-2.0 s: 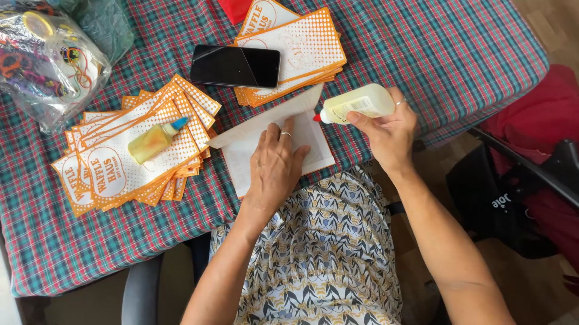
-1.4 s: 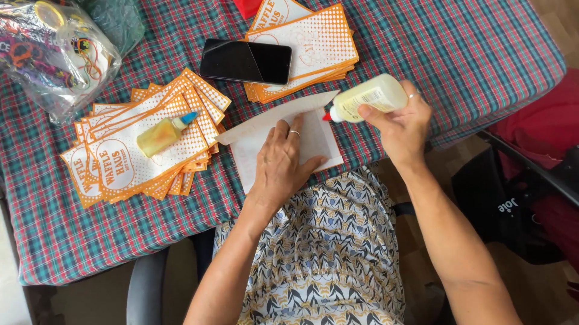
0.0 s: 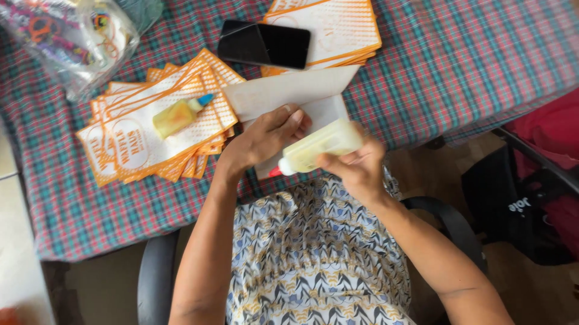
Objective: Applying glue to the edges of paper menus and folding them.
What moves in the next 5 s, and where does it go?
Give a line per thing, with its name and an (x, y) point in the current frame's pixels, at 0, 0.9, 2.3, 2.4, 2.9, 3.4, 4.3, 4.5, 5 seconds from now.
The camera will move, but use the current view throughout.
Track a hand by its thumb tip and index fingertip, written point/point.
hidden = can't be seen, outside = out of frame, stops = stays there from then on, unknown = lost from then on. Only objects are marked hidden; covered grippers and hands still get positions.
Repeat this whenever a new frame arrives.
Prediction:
large glue bottle with red tip: (321, 147) (417, 92) stops
orange and white folded paper menu: (291, 113) (305, 135) (299, 132) (299, 132) (303, 133) (301, 138) (305, 135) (305, 142) (155, 74)
left hand: (302, 111)/(311, 127) (299, 180)/(299, 176) (273, 170)/(275, 165) (273, 171)/(275, 166) (272, 171)/(274, 170) (320, 125)/(315, 105) (325, 152)/(268, 112) (333, 192)/(315, 128) (132, 117)/(121, 76)
right hand: (319, 157)/(328, 139) (370, 142)/(370, 140) (352, 146)/(346, 146) (352, 147)/(347, 147) (352, 150)/(338, 122) (352, 154)/(333, 98) (354, 152)/(336, 97) (360, 138)/(333, 90) (349, 69)/(327, 51)

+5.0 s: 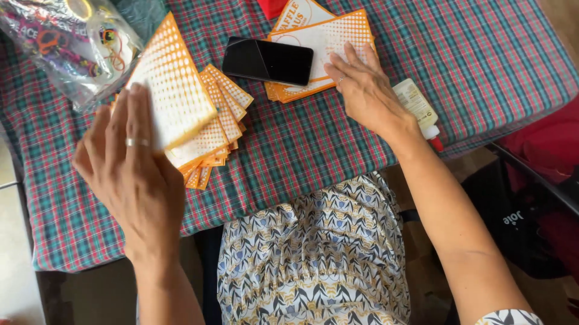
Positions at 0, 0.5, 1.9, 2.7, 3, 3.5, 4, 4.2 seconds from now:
small glue bottle with blue tip: (189, 127) (189, 127) (205, 112) (213, 113) stops
orange and white folded paper menu: (167, 88) (155, 123) (174, 131) (189, 129) stops
orange and white folded paper menu: (324, 45) (368, 74) (342, 124) (318, 141) (310, 141) (310, 142) (312, 143) (316, 147)
left hand: (142, 129)/(134, 90) (168, 141)/(162, 113) (209, 166)/(182, 126) (324, 174)/(313, 145) (320, 178)/(316, 153) (323, 179)/(317, 158) (328, 188)/(320, 163) (323, 186)/(321, 167)
right hand: (348, 84)/(328, 66) (387, 80)/(374, 85) (222, 120)/(212, 95) (324, 167)/(314, 136) (344, 154)/(346, 127) (357, 167)/(354, 144) (364, 164)/(357, 143) (377, 162)/(365, 141)

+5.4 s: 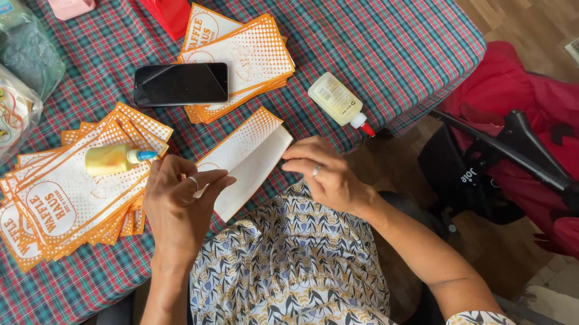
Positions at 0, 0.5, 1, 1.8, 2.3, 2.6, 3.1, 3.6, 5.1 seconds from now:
large glue bottle with red tip: (337, 101) (337, 101) (337, 101) (335, 97) (345, 103) (351, 104) (321, 103) (308, 110) (305, 113)
orange and white folded paper menu: (237, 162) (237, 159) (237, 158) (237, 157) (235, 162) (234, 160) (221, 142) stops
left hand: (228, 175)/(219, 175) (241, 173)/(224, 169) (236, 187)/(251, 167) (247, 183)/(239, 168) (240, 182)/(234, 187) (258, 168)/(245, 144) (265, 167)/(241, 130) stops
right hand: (300, 160)/(284, 171) (281, 187)/(270, 178) (277, 177)/(264, 171) (335, 115)/(355, 77) (334, 125)/(358, 106) (328, 125)/(345, 92) (309, 120)/(324, 85) (300, 124)/(312, 97) (298, 125)/(309, 103)

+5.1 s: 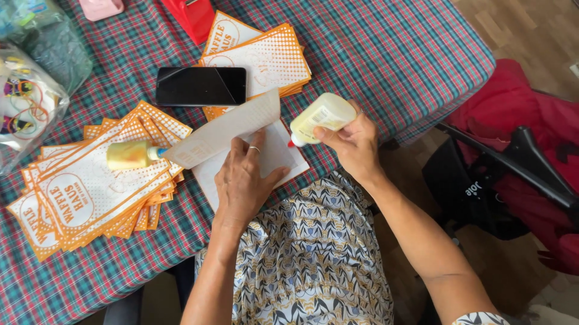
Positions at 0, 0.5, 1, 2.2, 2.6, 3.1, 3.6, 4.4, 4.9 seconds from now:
large glue bottle with red tip: (322, 119) (354, 130) (343, 146) (339, 109) (344, 109) stops
orange and white folded paper menu: (236, 147) (236, 146) (239, 146) (252, 166) (252, 166) (249, 164) (252, 165) stops
left hand: (284, 172)/(260, 133) (282, 169)/(260, 136) (262, 166)/(264, 151) (302, 224)/(301, 230) (251, 209)/(252, 206) (241, 211)/(242, 200) (251, 220)/(245, 199) (285, 173)/(244, 140) (304, 198)/(255, 136)
right hand: (314, 131)/(327, 109) (345, 142)/(357, 114) (332, 157)/(346, 137) (345, 105)/(353, 81) (316, 156)/(313, 155) (304, 172)/(297, 167) (306, 170)/(279, 137) (310, 174)/(277, 128) (283, 169)/(281, 118)

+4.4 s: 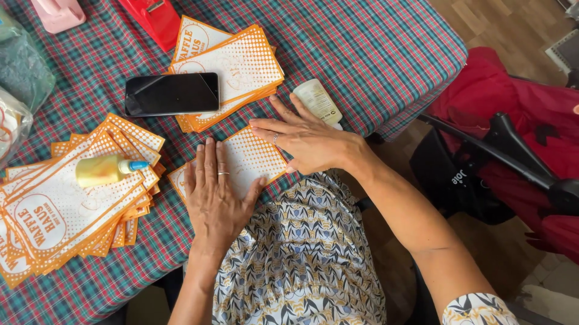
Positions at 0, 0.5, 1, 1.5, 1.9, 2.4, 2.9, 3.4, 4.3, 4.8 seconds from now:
small glue bottle with blue tip: (105, 170) (105, 170) (105, 170) (105, 170) (108, 148) (121, 166) stops
orange and white folded paper menu: (229, 168) (229, 168) (147, 207) (39, 209) (30, 208) (55, 217) stops
orange and white folded paper menu: (229, 70) (229, 70) (231, 69) (235, 78) (235, 78) (235, 78) (266, 78) (225, 166) (234, 167) (227, 165)
left hand: (263, 177)/(220, 146) (284, 201)/(228, 142) (138, 221)/(146, 189) (30, 236)/(31, 200) (45, 219)/(37, 189) (132, 226)/(74, 198) (134, 200)/(111, 192) (231, 184)/(227, 163) (234, 172)/(221, 174) (243, 190)/(232, 179)
right hand: (289, 175)/(252, 131) (261, 172)/(255, 121) (258, 103)/(232, 75) (185, 140)/(165, 122) (119, 163)/(104, 142) (164, 119)/(155, 105) (283, 97)/(281, 101) (277, 173)/(248, 174) (307, 142)/(286, 153) (279, 160)/(270, 157)

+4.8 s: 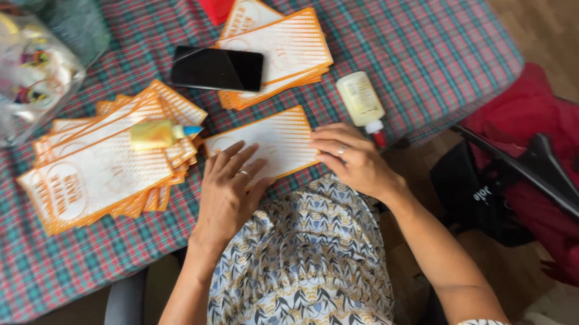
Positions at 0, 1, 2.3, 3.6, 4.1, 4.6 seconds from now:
large glue bottle with red tip: (361, 102) (361, 102) (361, 102) (364, 101) (355, 91) (342, 99)
orange and white folded paper menu: (262, 147) (263, 141) (263, 145) (253, 131) (247, 119) (249, 121)
left hand: (273, 175)/(264, 163) (277, 167)/(267, 142) (251, 138)/(251, 135) (299, 147)/(282, 113) (295, 151)/(277, 112) (297, 150)/(277, 112)
right hand: (316, 150)/(307, 145) (305, 155)/(299, 154) (319, 138)/(299, 145) (347, 117)/(364, 92) (344, 99)/(359, 72) (330, 108)/(348, 80)

